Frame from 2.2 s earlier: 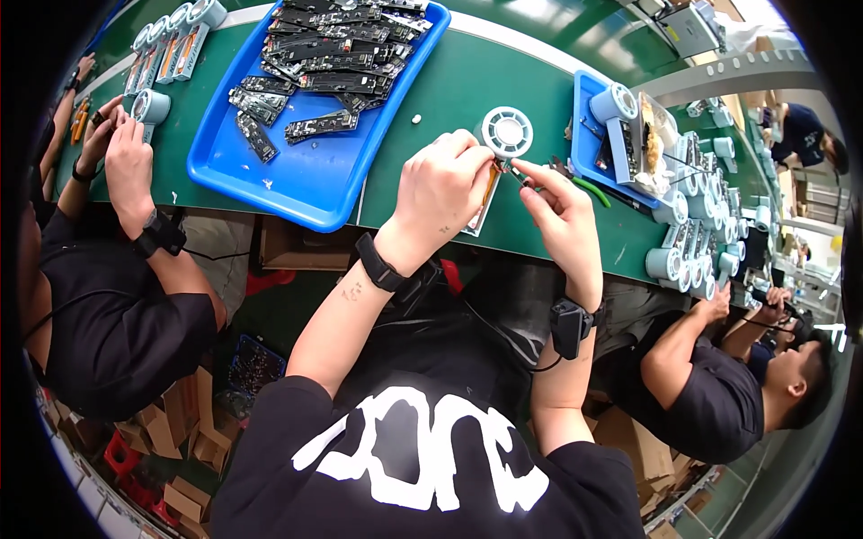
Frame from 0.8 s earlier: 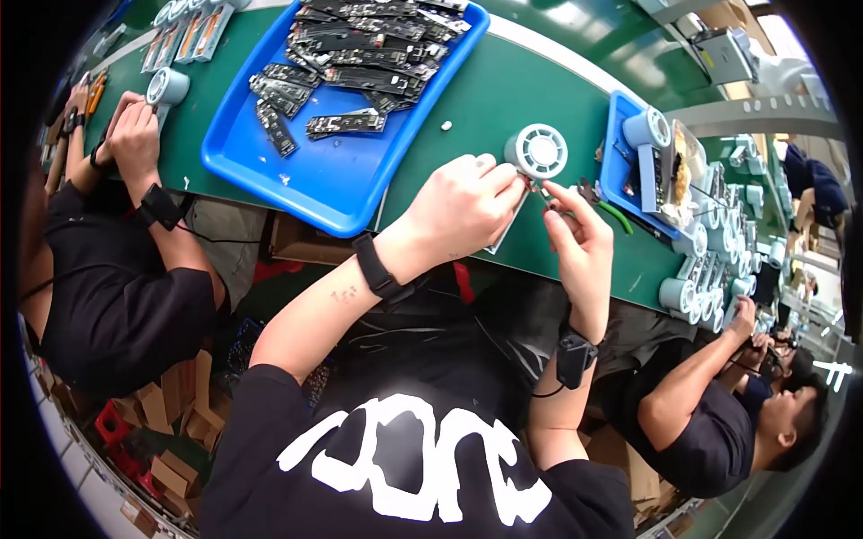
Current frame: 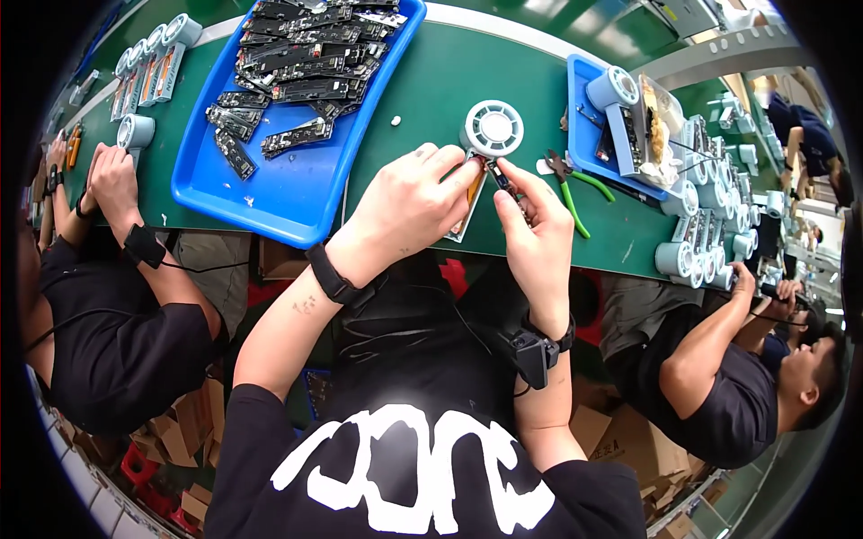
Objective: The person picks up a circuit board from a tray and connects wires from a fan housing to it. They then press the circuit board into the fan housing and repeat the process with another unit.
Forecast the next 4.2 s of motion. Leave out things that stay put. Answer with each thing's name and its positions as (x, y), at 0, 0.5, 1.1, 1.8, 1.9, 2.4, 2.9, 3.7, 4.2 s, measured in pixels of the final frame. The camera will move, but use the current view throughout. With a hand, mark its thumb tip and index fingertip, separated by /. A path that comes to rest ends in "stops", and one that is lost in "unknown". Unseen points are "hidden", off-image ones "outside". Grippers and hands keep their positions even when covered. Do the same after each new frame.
light blue handheld fan housing: (485, 156) (486, 154) (483, 153) (482, 147) (482, 149) (484, 149) (481, 155) (469, 162) (523, 46)
narrow black circuit board: (507, 187) (507, 185) (491, 173) (489, 168) (488, 170) (491, 159) (490, 160) hidden hidden
left hand: (454, 188)/(479, 159) (466, 192)/(478, 161) (467, 192)/(479, 163) (464, 187)/(479, 159) (463, 188)/(476, 160) (464, 189)/(481, 159) (466, 199)/(475, 174) (454, 219)/(460, 205) (474, 238)/(476, 223)
right hand: (496, 193)/(500, 157) (497, 179)/(504, 150) (491, 187)/(496, 157) (491, 185)/(497, 152) (491, 188)/(497, 154) (497, 193)/(494, 159) (491, 205)/(497, 161) (486, 206)/(486, 171) (544, 84)/(546, 54)

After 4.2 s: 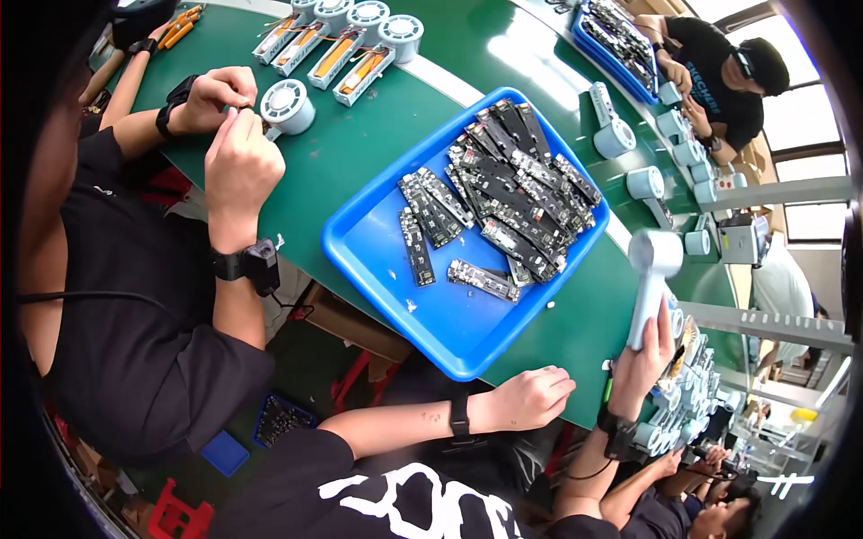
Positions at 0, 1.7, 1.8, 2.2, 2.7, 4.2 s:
light blue handheld fan housing: (378, 59) (611, 257) (618, 279) (605, 338) (599, 364) (573, 334)
narrow black circuit board: (483, 279) (483, 279) (483, 279) (483, 279) (483, 279) (501, 281)
left hand: (562, 396)/(569, 388) (541, 414)/(559, 389) (537, 413)/(556, 390) (562, 389)/(571, 371) (606, 463)/(599, 445) (506, 297)/(514, 272)
right hand: (650, 319)/(658, 294) (615, 235)/(632, 179) (625, 263)/(644, 210) (605, 324)/(627, 294) (635, 359)/(641, 352) (540, 385)/(556, 360)

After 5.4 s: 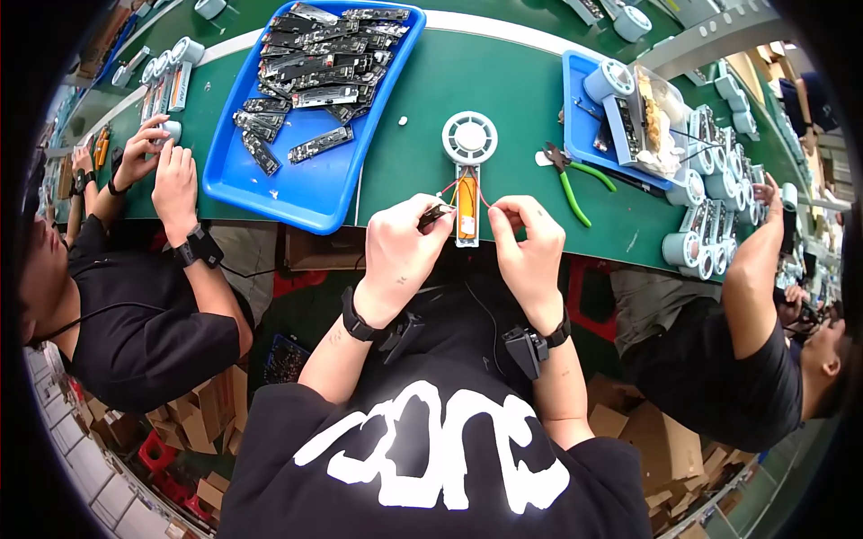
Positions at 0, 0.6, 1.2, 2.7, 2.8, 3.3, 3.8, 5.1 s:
narrow black circuit board: (431, 216) (422, 188) (433, 210) (435, 199) (436, 196) (436, 220) (455, 216) (434, 201)
left hand: (451, 213)/(441, 211) (435, 179)/(447, 170) (445, 208)/(443, 164) (441, 216)/(445, 173) (442, 215)/(447, 172) (444, 226)/(447, 186) (455, 223)/(460, 195) (439, 196)/(454, 170)
right hand: (493, 211)/(498, 206) (459, 191)/(459, 172) (449, 185)/(448, 174) (454, 193)/(449, 186) (451, 193)/(446, 185) (456, 206)/(453, 199) (475, 210)/(474, 202) (469, 193)/(467, 185)

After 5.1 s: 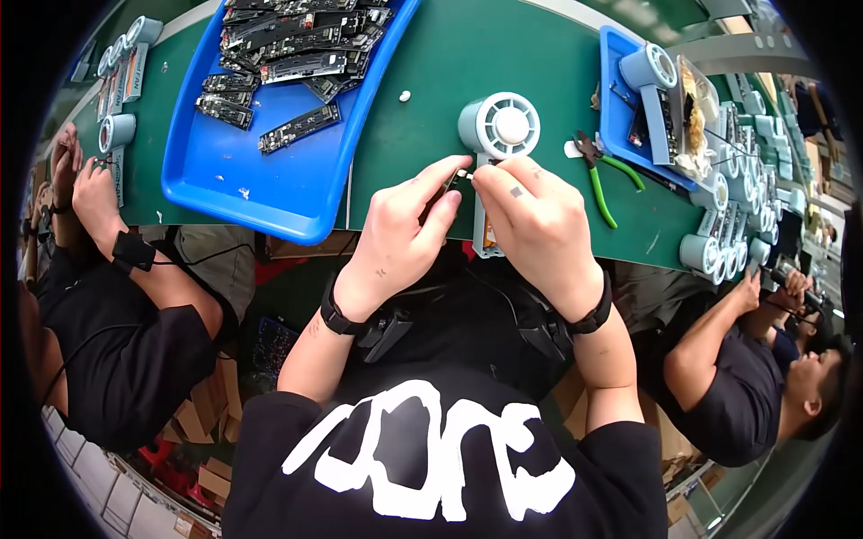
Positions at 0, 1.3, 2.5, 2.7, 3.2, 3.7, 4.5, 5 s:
narrow black circuit board: (438, 197) (460, 184) (441, 190) (444, 204) (451, 237) (461, 231) (448, 216) (542, 208)
left hand: (445, 191)/(463, 157) (444, 200)/(468, 159) (448, 195)/(455, 152) (451, 229)/(448, 181) (185, 232)/(114, 217) (299, 247)/(293, 214) (465, 198)/(465, 159) (472, 202)/(486, 173)
right hand: (484, 189)/(482, 180) (476, 192)/(481, 180) (465, 180)/(465, 170) (467, 197)/(463, 190) (487, 201)/(484, 195) (484, 202)/(482, 192) (479, 247)/(505, 201) (528, 227)/(551, 159)

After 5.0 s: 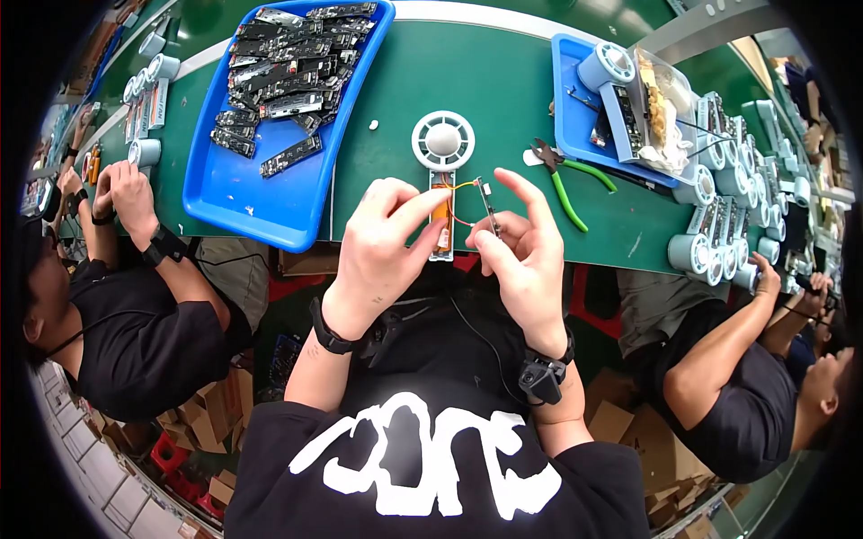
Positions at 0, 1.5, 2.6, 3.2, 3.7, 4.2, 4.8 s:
narrow black circuit board: (489, 216) (458, 264) (495, 218) (491, 218) (492, 215) (492, 216) (497, 201)
left hand: (430, 215)/(438, 189) (447, 216)/(449, 212) (471, 202)/(471, 188) (468, 202)/(466, 189) (467, 204)/(468, 190) (459, 198)/(465, 185) (427, 210)/(430, 197)
right hand: (476, 233)/(498, 172) (460, 265)/(462, 242) (496, 232)/(499, 182) (485, 236)/(493, 184) (482, 235)/(493, 184) (483, 235)/(487, 181) (493, 215)/(495, 167)

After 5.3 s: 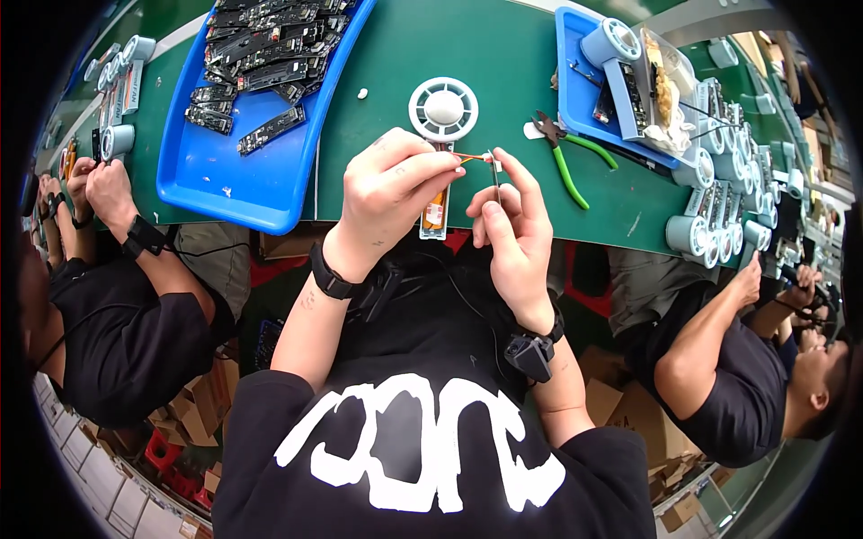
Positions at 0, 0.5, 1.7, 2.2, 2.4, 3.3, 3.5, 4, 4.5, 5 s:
light blue handheld fan housing: (441, 146) (441, 146) (441, 146) (441, 146) (441, 146) (438, 142) (388, 154) (452, 154) (444, 144) (440, 148)
narrow black circuit board: (498, 186) (494, 198) (511, 190) (495, 177) (494, 178) (492, 176) (451, 179) (509, 176) (483, 174) (469, 188)
left hand: (454, 168)/(455, 157) (467, 171)/(458, 165) (469, 168)/(461, 157) (461, 176)/(459, 157) (462, 177)/(458, 161) (452, 172)/(447, 140) (410, 176)/(401, 154) (456, 175)/(460, 157) (440, 163)/(441, 152) (436, 166)/(432, 152)
right hand: (483, 204)/(494, 150) (475, 210)/(489, 157) (498, 194)/(485, 141) (499, 195)/(471, 152) (499, 196)/(470, 156) (485, 196)/(462, 141) (460, 201)/(437, 148) (509, 193)/(503, 149) (470, 191)/(478, 142) (459, 204)/(468, 154)

